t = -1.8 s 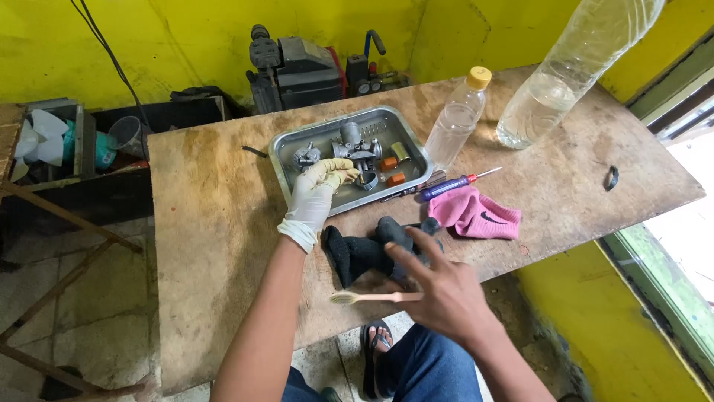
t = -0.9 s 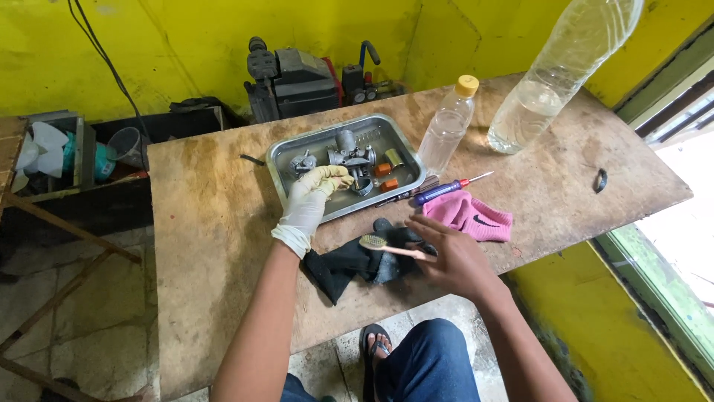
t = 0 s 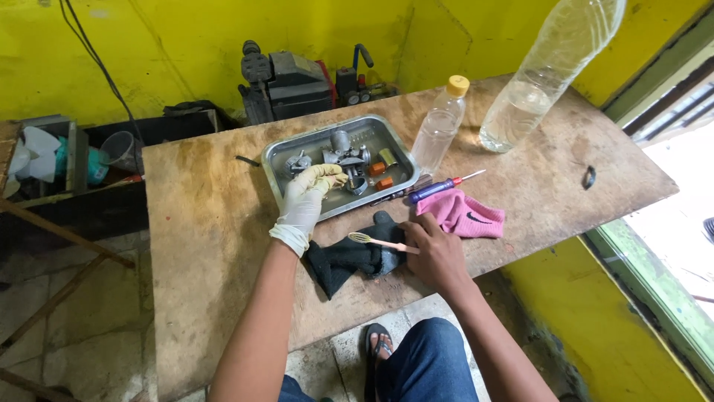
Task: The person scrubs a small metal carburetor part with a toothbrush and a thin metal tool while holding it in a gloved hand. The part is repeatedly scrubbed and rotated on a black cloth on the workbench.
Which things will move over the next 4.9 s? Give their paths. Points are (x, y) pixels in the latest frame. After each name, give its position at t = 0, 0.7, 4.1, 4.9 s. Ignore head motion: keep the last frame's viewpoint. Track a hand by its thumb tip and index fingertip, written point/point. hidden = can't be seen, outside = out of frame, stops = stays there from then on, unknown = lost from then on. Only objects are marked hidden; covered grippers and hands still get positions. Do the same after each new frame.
pink toothbrush: (388, 245) (389, 243) (405, 258) (369, 213)
left hand: (338, 174)/(341, 166) (335, 185)/(347, 172) (361, 257)/(370, 230) (354, 220)/(357, 189)

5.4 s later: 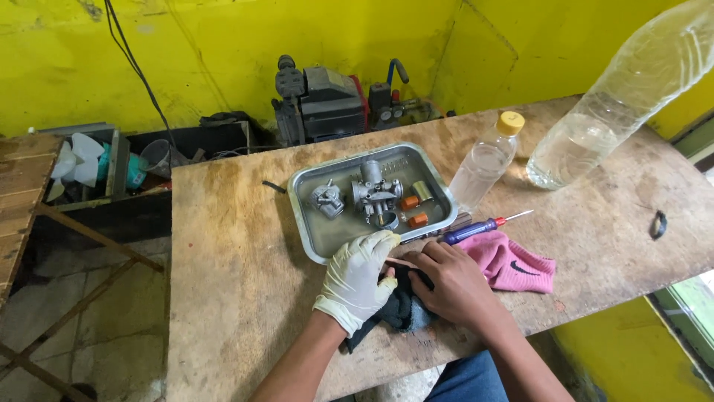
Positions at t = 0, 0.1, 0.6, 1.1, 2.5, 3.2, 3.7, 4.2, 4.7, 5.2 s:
pink toothbrush: (407, 264) (407, 263) (420, 266) (429, 269) (417, 266) (425, 307) (430, 317) (426, 306) (412, 308) (422, 313)
round metal carburetor cap: (386, 221) (386, 221) (386, 221) (396, 219) (395, 293) stops
left hand: (392, 272)/(396, 239) (392, 272)/(395, 239) (389, 268)/(390, 235) (381, 257)/(372, 218) (389, 299)/(393, 280) (398, 295)/(388, 284) (398, 298)/(385, 292) (397, 302)/(391, 286) (387, 307)/(385, 295) (387, 308)/(390, 291)
right hand: (410, 275)/(407, 263) (411, 275)/(410, 264) (400, 229)/(405, 232) (413, 225)/(406, 223) (438, 276)/(430, 263) (459, 345)/(435, 318) (466, 356)/(439, 323) (461, 341)/(439, 316) (449, 332)/(423, 313) (456, 334)/(432, 315)

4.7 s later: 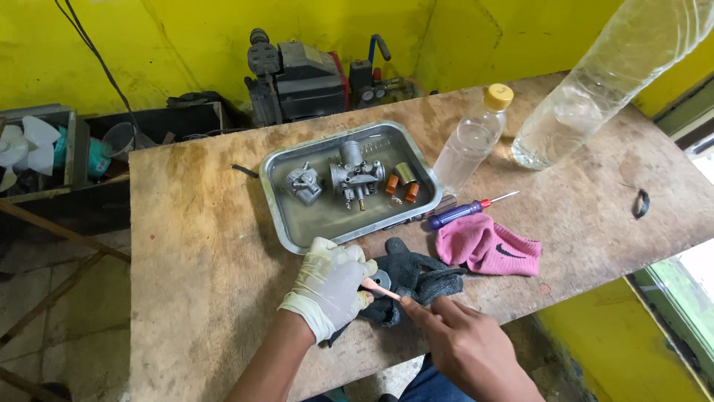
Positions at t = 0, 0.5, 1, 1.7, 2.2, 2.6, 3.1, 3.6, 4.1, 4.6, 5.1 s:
pink toothbrush: (396, 297) (407, 302) (416, 276) (408, 265) (395, 263) (396, 264) (415, 264) (411, 289) (411, 292) (413, 270) (403, 266)
left hand: (370, 296)/(368, 283) (370, 296)/(373, 279) (372, 298)/(374, 271) (372, 298)/(367, 275) (374, 299)/(370, 275) (374, 296)/(365, 276) (375, 298)/(369, 275) stops
right hand: (434, 321)/(408, 301) (441, 322)/(416, 303) (464, 293)/(427, 281) (448, 255)/(411, 259) (432, 251)/(399, 258) (435, 251)/(400, 257) (450, 258)/(420, 258) (450, 297)/(424, 281) (444, 294)/(425, 282) (460, 277)/(422, 267) (454, 262)/(407, 265)

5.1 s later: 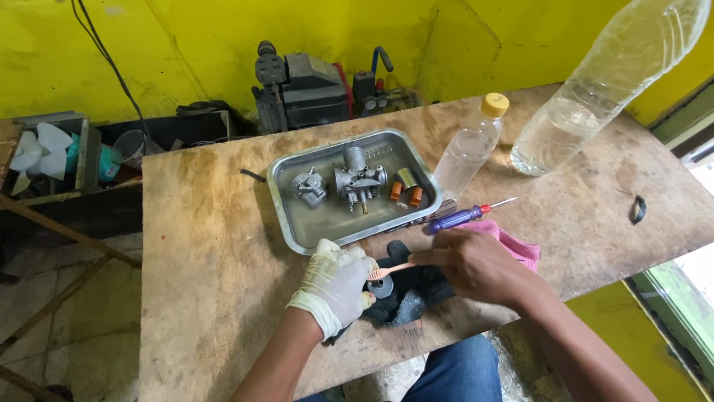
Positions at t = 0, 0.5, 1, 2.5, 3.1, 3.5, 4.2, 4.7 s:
pink toothbrush: (404, 266) (405, 263) (417, 288) (417, 291) (426, 285) (413, 285) (432, 294) (438, 292)
left hand: (374, 298)/(373, 272) (375, 299)/(373, 272) (375, 297)/(377, 268) (372, 298)/(378, 270) (374, 297)/(376, 272) (374, 295)/(376, 271) (373, 291)/(378, 272) (371, 290)/(392, 259)
right hand: (454, 262)/(408, 265) (443, 253)/(406, 260) (455, 291)/(428, 280) (450, 295)/(430, 282) (460, 297)/(439, 282) (454, 305)/(428, 284) (463, 312)/(443, 296) (472, 322)/(451, 297)

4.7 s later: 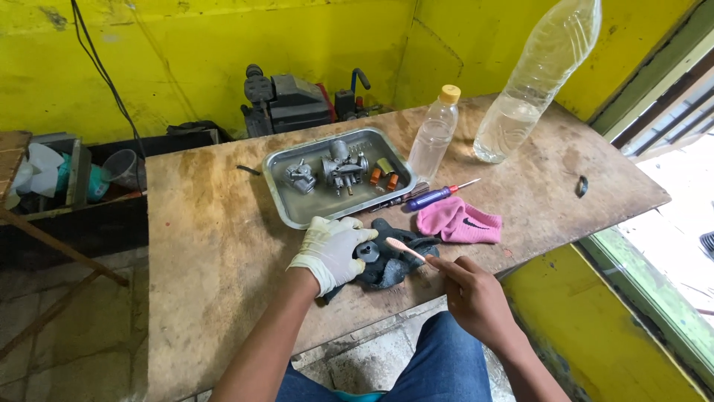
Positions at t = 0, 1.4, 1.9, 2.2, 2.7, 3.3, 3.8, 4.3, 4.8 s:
pink toothbrush: (417, 255) (410, 259) (404, 259) (400, 257) (412, 260) (396, 258) (397, 260) (405, 259) (409, 256)
left hand: (359, 261)/(376, 234) (376, 261)/(372, 229) (373, 262)/(372, 245) (376, 264)/(376, 249) (367, 263)/(379, 224) (367, 261)/(372, 207) (373, 263)/(372, 213) (367, 272)/(382, 225) (368, 266)/(382, 221)
right hand: (448, 277)/(428, 257) (441, 293)/(420, 268) (434, 292)/(412, 268) (426, 278)/(406, 262) (442, 286)/(425, 263) (431, 289)/(410, 260) (435, 287)/(417, 268) (436, 277)/(417, 261) (439, 277)/(420, 262)

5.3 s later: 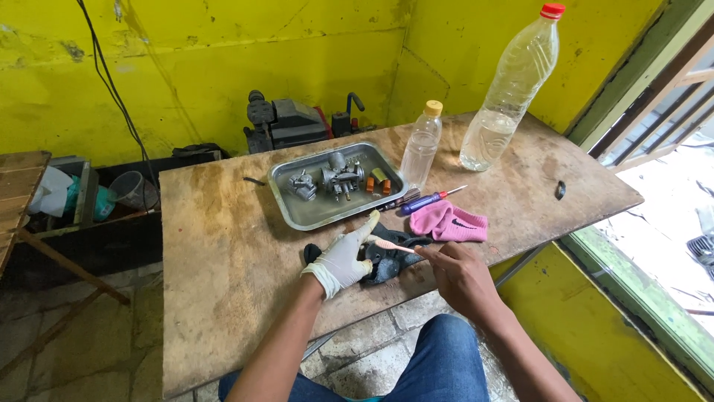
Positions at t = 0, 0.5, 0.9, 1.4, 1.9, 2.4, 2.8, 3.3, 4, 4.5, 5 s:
pink toothbrush: (405, 249) (398, 247) (395, 249) (393, 251) (413, 240) (403, 247) (421, 246) (402, 249) (397, 255) (397, 254) (406, 251)
left hand: (370, 270)/(378, 218) (369, 272)/(384, 227) (368, 270)/(384, 226) (368, 268)/(384, 230) (370, 268)/(381, 223) (373, 267)/(385, 224) (373, 266)/(388, 226) (374, 266)/(384, 232) (374, 264)/(378, 227) (376, 263)/(386, 237) (375, 262)/(383, 241)
right hand: (434, 264)/(416, 254) (432, 251)/(406, 248) (431, 252)/(406, 248) (431, 255)/(406, 249) (443, 254)/(421, 242) (433, 258)/(413, 248) (449, 261)/(426, 246) (433, 262)/(413, 249) (431, 268)/(411, 259) (428, 265)/(408, 255) (434, 263)/(413, 253)

